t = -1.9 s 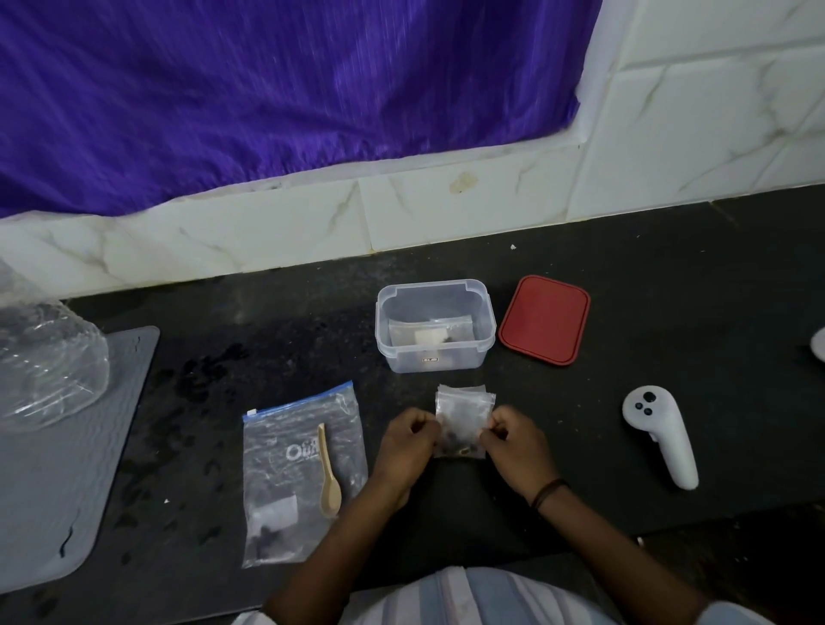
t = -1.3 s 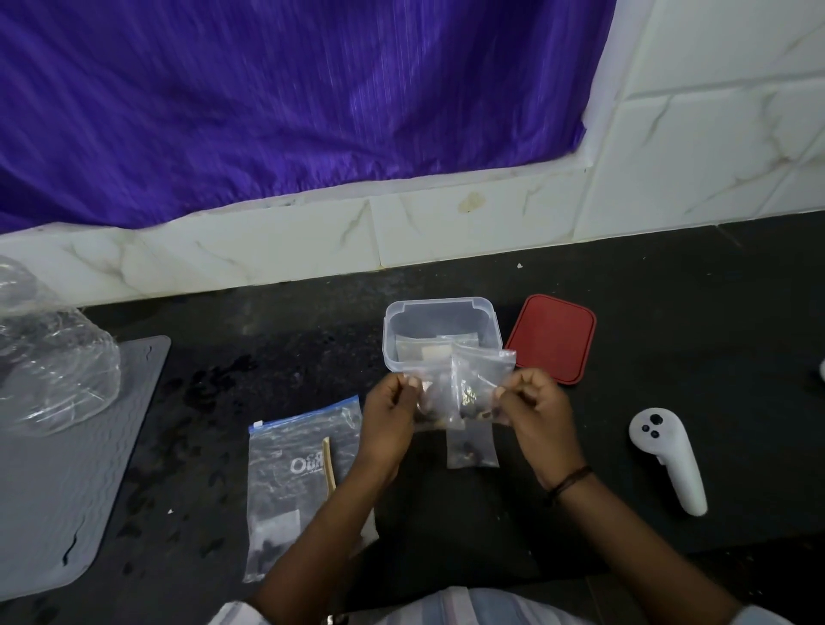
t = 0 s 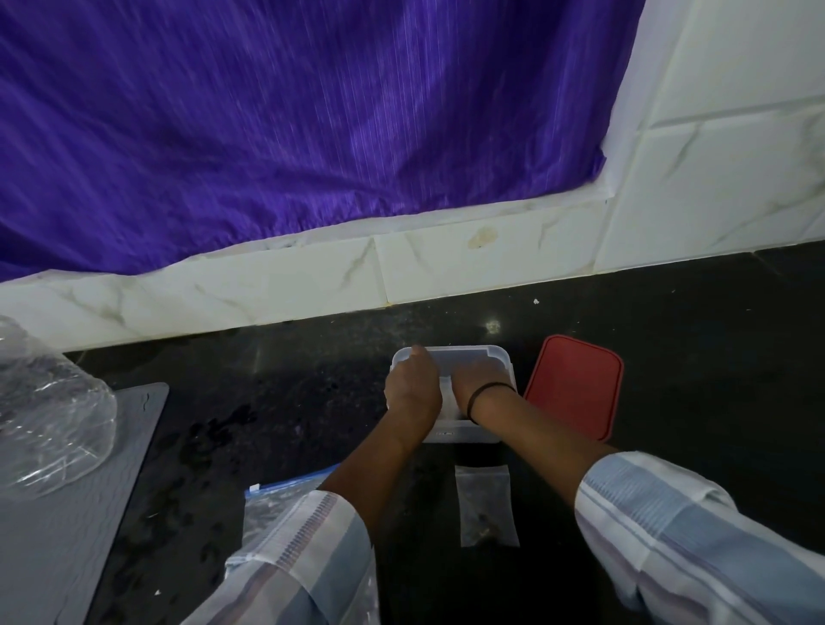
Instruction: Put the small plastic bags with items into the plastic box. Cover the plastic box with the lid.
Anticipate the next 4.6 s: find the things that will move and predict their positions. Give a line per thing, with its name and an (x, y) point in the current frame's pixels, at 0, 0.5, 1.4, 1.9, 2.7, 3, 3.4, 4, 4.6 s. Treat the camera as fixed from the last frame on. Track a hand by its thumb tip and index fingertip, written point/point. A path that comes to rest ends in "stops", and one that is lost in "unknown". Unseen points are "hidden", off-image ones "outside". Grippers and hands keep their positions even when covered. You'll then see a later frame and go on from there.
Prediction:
small clear zip bag with pale items: (443, 399) (450, 403) (426, 398) stops
small clear zip bag with items: (452, 399) (457, 405) (471, 404) hidden hidden hidden hidden hidden hidden
small clear zip bag with dark items: (486, 506) (486, 506) (479, 492) (468, 386) (473, 396) (474, 400) (474, 400) (474, 400) hidden
red plastic lid: (575, 387) (575, 387) (575, 387) (575, 387) (575, 387) (575, 387) (572, 389) (579, 385) (513, 331)
left hand: (418, 377)/(408, 350) (441, 384)/(438, 383) (447, 501)/(455, 486) (426, 429)/(428, 406) (414, 447)/(430, 420) (430, 442)/(437, 418) (545, 455)/(552, 439) (572, 447)/(551, 402) (498, 363)/(511, 357)
right hand: (464, 378)/(465, 385) (465, 377)/(461, 383) (501, 499)/(501, 500) (490, 376)/(474, 373) (428, 396)/(435, 400) (496, 357)/(493, 360) (585, 410)/(611, 410) (592, 419)/(609, 424) (568, 377)/(558, 365)

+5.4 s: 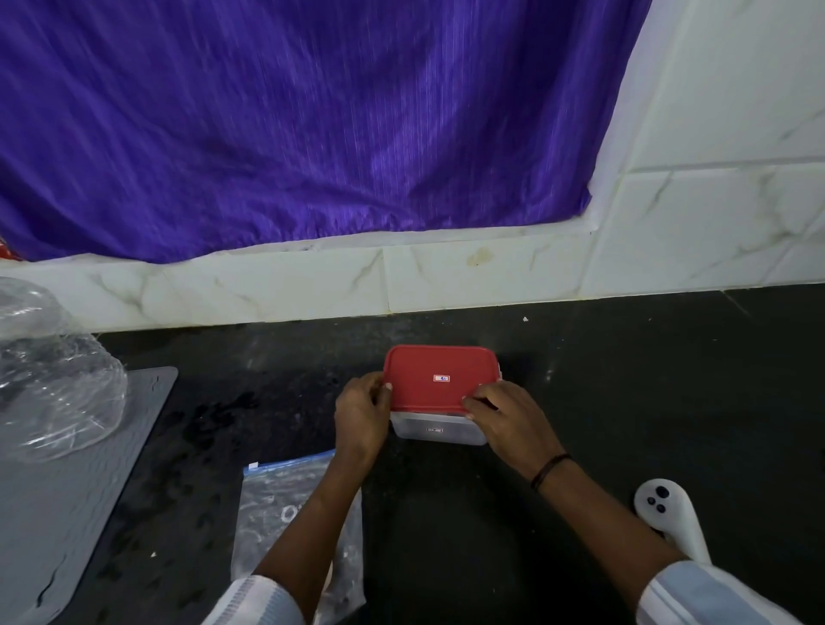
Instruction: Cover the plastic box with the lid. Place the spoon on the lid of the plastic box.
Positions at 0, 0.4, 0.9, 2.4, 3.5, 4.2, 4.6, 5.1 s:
small wooden spoon: (322, 524) (322, 524) (322, 524) (322, 524) (321, 513) (438, 386) (446, 390) (444, 382)
left hand: (386, 385)/(388, 378) (387, 388)/(390, 380) (384, 391)/(385, 393) (359, 414)/(362, 409) (289, 525)/(301, 526) (386, 415)/(390, 407) (392, 430)/(390, 408) (426, 501)/(399, 458)
right hand: (472, 409)/(470, 407) (477, 420)/(471, 414) (473, 420)/(473, 410) (422, 413)/(417, 399) (360, 502)/(347, 497) (467, 382)/(455, 377) (484, 389)/(488, 366) (477, 502)/(489, 485)

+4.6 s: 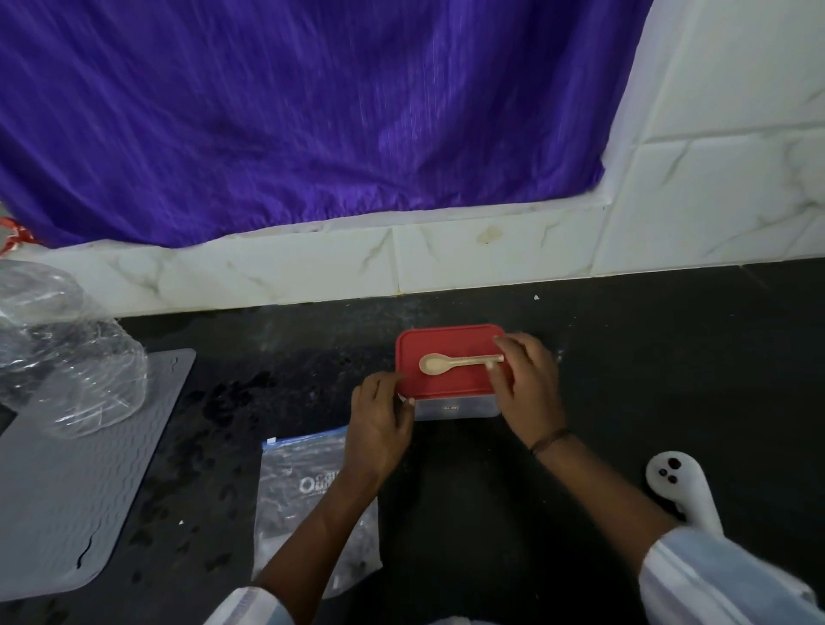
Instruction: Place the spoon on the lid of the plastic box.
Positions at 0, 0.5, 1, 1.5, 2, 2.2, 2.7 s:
left hand: (404, 405)/(402, 384) (439, 473)/(412, 433) (400, 427)/(381, 408) (427, 370)/(404, 344) (411, 382)/(401, 347) (407, 383)/(404, 351) (399, 374)/(402, 344)
right hand: (495, 363)/(499, 341) (488, 474)/(501, 458) (506, 410)/(513, 390) (492, 370)/(507, 361) (496, 386)/(506, 373) (492, 371)/(506, 362) (478, 352)/(473, 351)

